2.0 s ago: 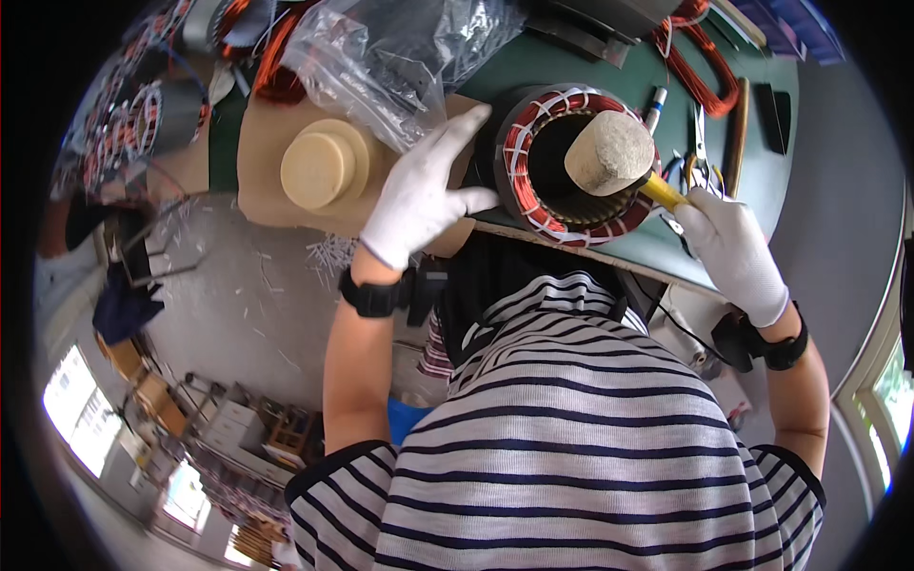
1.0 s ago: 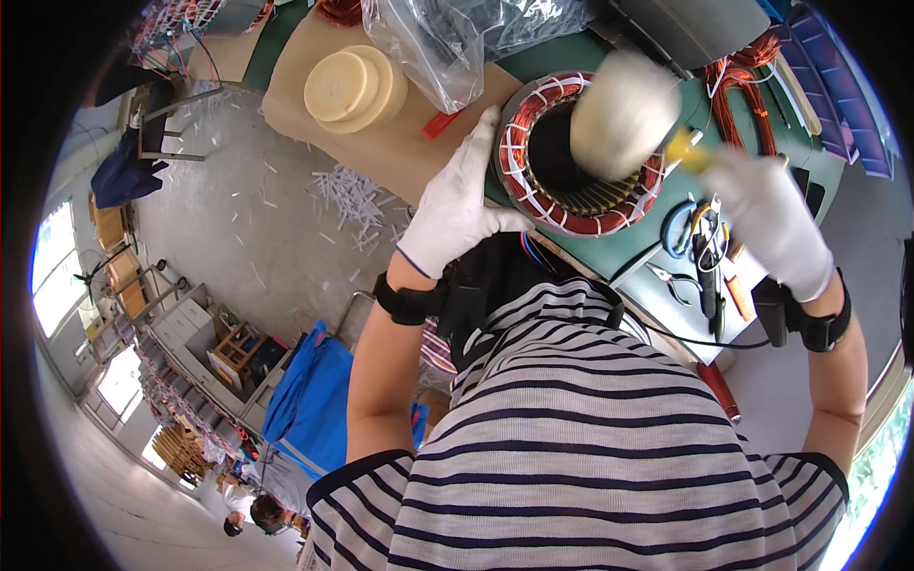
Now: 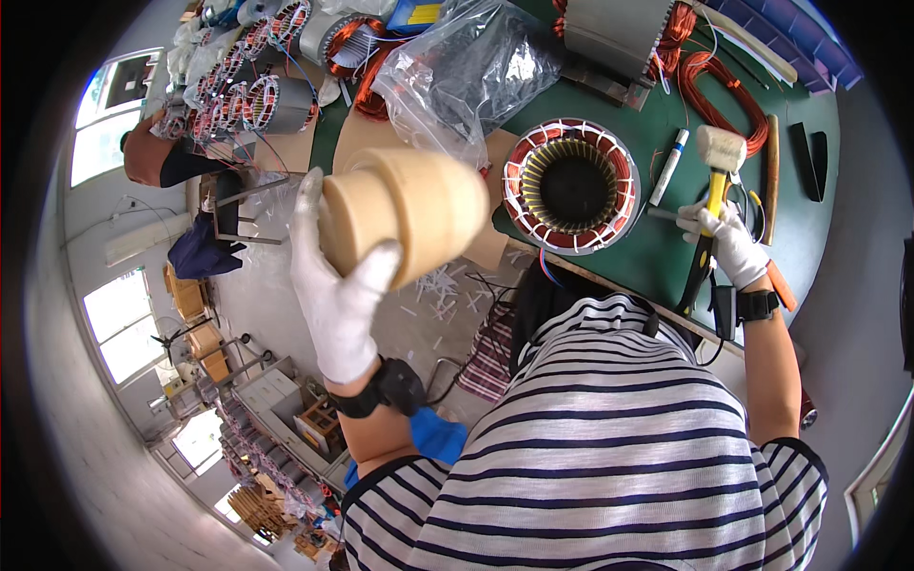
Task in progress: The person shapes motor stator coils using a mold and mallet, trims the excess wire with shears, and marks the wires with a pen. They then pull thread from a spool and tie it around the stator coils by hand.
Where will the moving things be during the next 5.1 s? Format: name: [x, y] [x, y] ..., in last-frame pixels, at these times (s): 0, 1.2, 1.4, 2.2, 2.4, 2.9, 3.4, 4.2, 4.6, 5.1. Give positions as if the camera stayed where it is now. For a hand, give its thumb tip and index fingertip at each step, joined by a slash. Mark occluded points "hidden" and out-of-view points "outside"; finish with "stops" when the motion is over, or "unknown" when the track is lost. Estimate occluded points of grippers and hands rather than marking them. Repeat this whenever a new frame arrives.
mallet with yellow handle: [717, 186] [764, 134] [619, 133] [788, 159] [680, 183] [694, 211] [681, 183] stops
beige stepped round mold: [400, 214] [559, 170] [558, 168] [570, 177] [571, 184] [397, 187] [392, 172] stops
shears with blue and yellow handles: [729, 201] [729, 201] [729, 201] [729, 201] [729, 201] [729, 201] [729, 201] [726, 215] [744, 220] [639, 216]
left hand: [392, 242]/[317, 175] [584, 222]/[501, 141] [580, 222]/[496, 143] [582, 216]/[550, 122] [585, 227]/[556, 130] [403, 195]/[353, 155] [500, 168]/[502, 114] [581, 152]/[601, 134] [559, 150]/[573, 123] [553, 159]/[561, 128]
right hand: [704, 208]/[693, 211] [717, 200]/[712, 187] [674, 174]/[710, 169] [782, 200]/[764, 223] [709, 222]/[697, 250] [681, 257]/[691, 264] [743, 217]/[762, 198] [725, 246]/[743, 213] [743, 235]/[758, 226] [647, 259]/[678, 244]

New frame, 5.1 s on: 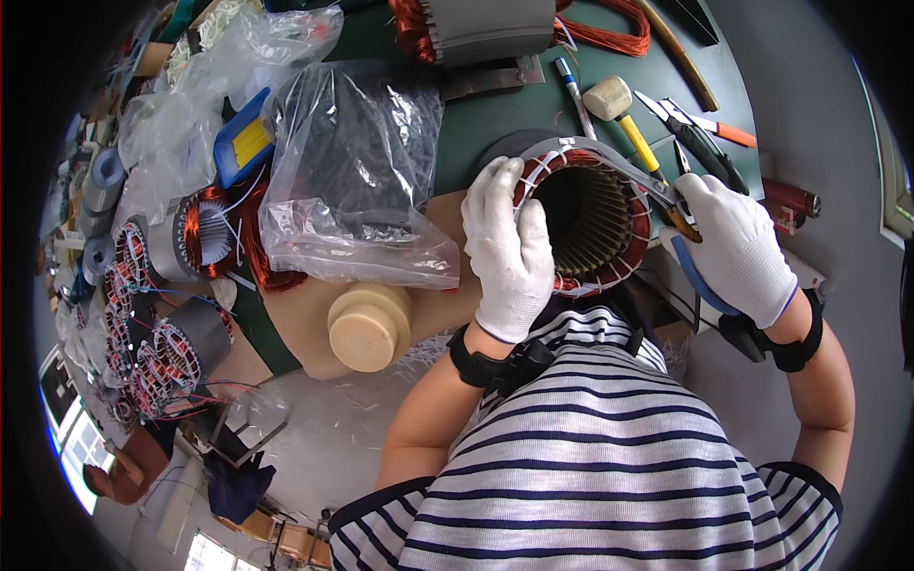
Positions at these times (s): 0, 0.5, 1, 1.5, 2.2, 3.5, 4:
shears with blue and yellow handles: [671, 211] [681, 180] [642, 167] [638, 160] [642, 164] [683, 203] [653, 238]
left hand: [535, 202]/[516, 164] [532, 202]/[515, 162] [522, 200]/[516, 163] [516, 195]/[508, 144] [521, 212]/[476, 165] [516, 214]/[477, 179] [517, 272]/[480, 243]
right hand: [675, 230]/[688, 197] [679, 199]/[682, 172] [639, 188]/[622, 159] [632, 172]/[616, 143] [639, 177]/[622, 144] [686, 234]/[670, 215] [665, 281]/[643, 241]

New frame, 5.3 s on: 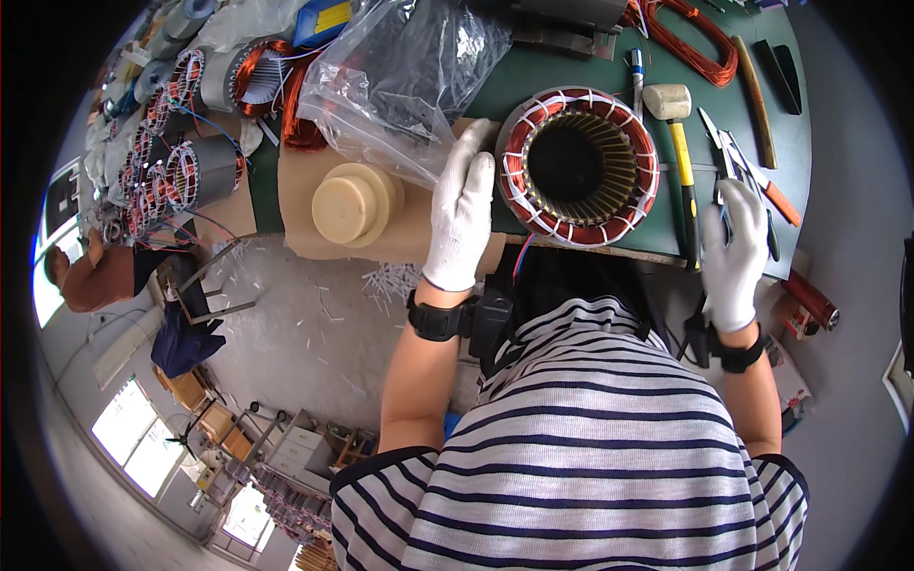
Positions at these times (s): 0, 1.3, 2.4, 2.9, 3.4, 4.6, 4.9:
beige stepped round mold: [357, 204] [357, 204] [361, 202] [575, 197] [643, 167] [610, 178] [642, 182]
left hand: [488, 159]/[486, 130] [502, 155]/[517, 143] [371, 210]/[325, 169] [548, 251]/[504, 78] [615, 192]/[641, 81] [566, 108]/[543, 68] [632, 217]/[511, 89]
right hand: [707, 213]/[721, 186] [642, 144]/[618, 140] [711, 197]/[679, 169] [655, 257]/[649, 250] [678, 212]/[673, 203] [676, 150]/[681, 134] [677, 192]/[681, 184]

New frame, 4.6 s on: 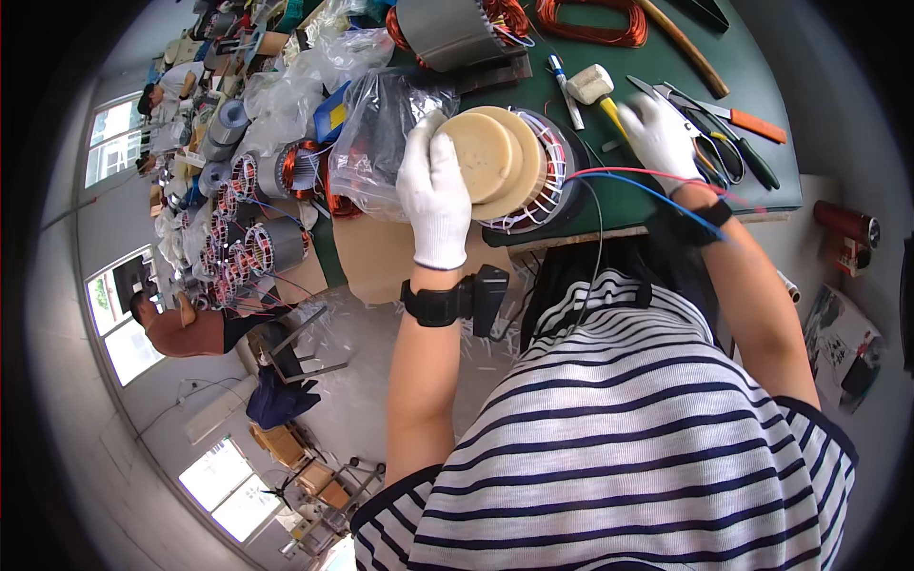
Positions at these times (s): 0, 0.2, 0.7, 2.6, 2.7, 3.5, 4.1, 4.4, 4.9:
copper-wound stator with white lacing: [528, 174] [528, 174] [528, 174] [528, 174] [528, 174] [517, 156] [499, 161] [509, 166] [496, 168]
mallet with yellow handle: [607, 106] [622, 119] [585, 167] [650, 98] stops
beige stepped round mold: [488, 161] [493, 153] [479, 156] [372, 255] stops
thin flat gray strip: [614, 144] [614, 144] [614, 144] [614, 144] [614, 144] [614, 144] [614, 144] [617, 136] [614, 126]
left hand: [446, 131]/[438, 111] [516, 180]/[412, 135] [535, 193]/[423, 150] [517, 216]/[486, 177] [540, 219]/[510, 175] [572, 196]/[545, 167] [439, 158]/[455, 159] [448, 146]/[466, 148] [457, 151]/[438, 140]
right hand: [601, 119]/[603, 104] [652, 161]/[655, 152] [651, 194]/[638, 162] [614, 183]/[602, 176] [615, 185]/[604, 177] [604, 186]/[591, 184] [525, 134]/[541, 150] [622, 143]/[620, 130] [618, 141]/[619, 130]

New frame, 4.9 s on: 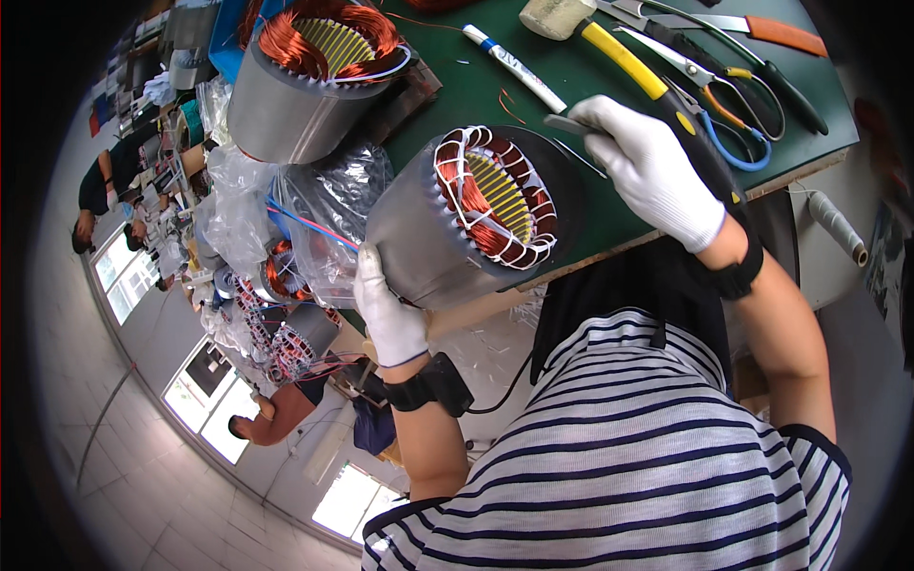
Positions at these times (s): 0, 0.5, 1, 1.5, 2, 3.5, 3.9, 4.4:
copper-wound stator with white lacing: [460, 221] [383, 257] [498, 193] [498, 192] [494, 199] [494, 164] [522, 183] [524, 184]
thin flat gray strip: [571, 126] [427, 277] hidden hidden hidden [391, 267] [451, 253] hidden
left hand: [397, 257]/[377, 238] [419, 307]/[429, 250] [444, 222]/[453, 216] [460, 215]/[469, 212] [460, 215]/[469, 212] [391, 283]/[413, 279] [447, 260]/[459, 255] [453, 210]/[462, 210]
right hand: [586, 144]/[582, 127] [439, 306]/[431, 257] [480, 111]/[499, 81] [471, 108]/[496, 70] [471, 119]/[495, 81] [538, 112]/[543, 84] [533, 93]/[554, 84] [530, 95]/[552, 78]

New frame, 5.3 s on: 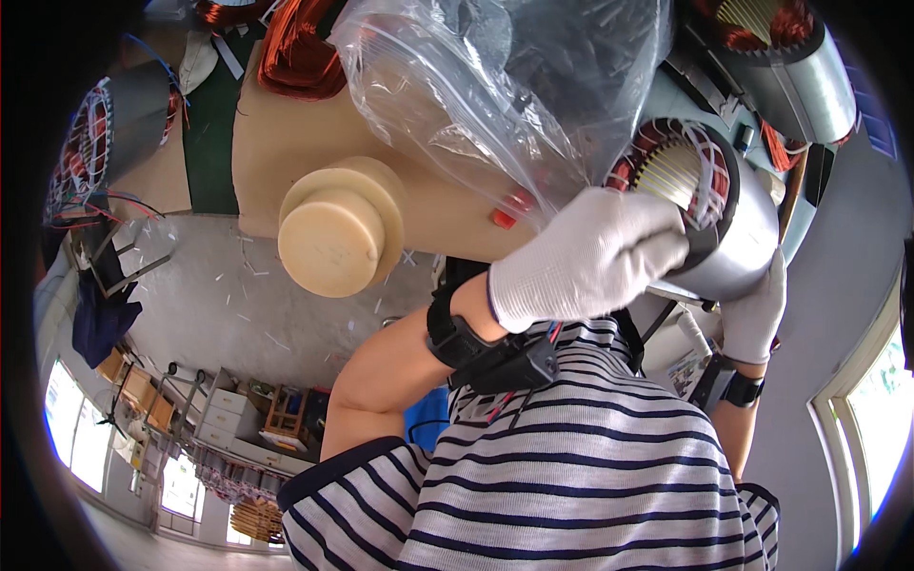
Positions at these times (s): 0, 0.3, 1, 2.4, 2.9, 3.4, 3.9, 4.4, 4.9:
copper-wound stator with white lacing: [697, 208] [681, 230] [683, 234] [675, 228] [678, 226] [695, 232] [681, 232] [687, 223] [688, 228]
thin flat gray strip: hidden [587, 211] [666, 202] hidden hidden [719, 255] hidden hidden hidden
left hand: [681, 242]/[668, 248] [588, 217]/[581, 220] [650, 215]/[649, 232] [599, 209]/[580, 210] [604, 198]/[591, 192] [694, 262]/[679, 284] [612, 221]/[600, 220] [621, 178]/[607, 175] [614, 191]/[595, 194]
right hand: [738, 262]/[762, 231] [765, 250]/[755, 231] [769, 240]/[746, 232] [760, 264]/[755, 242] [753, 264]/[762, 240] [771, 256]/[755, 245] [767, 257]/[752, 241] [777, 240]/[757, 229] [777, 251]/[757, 233]

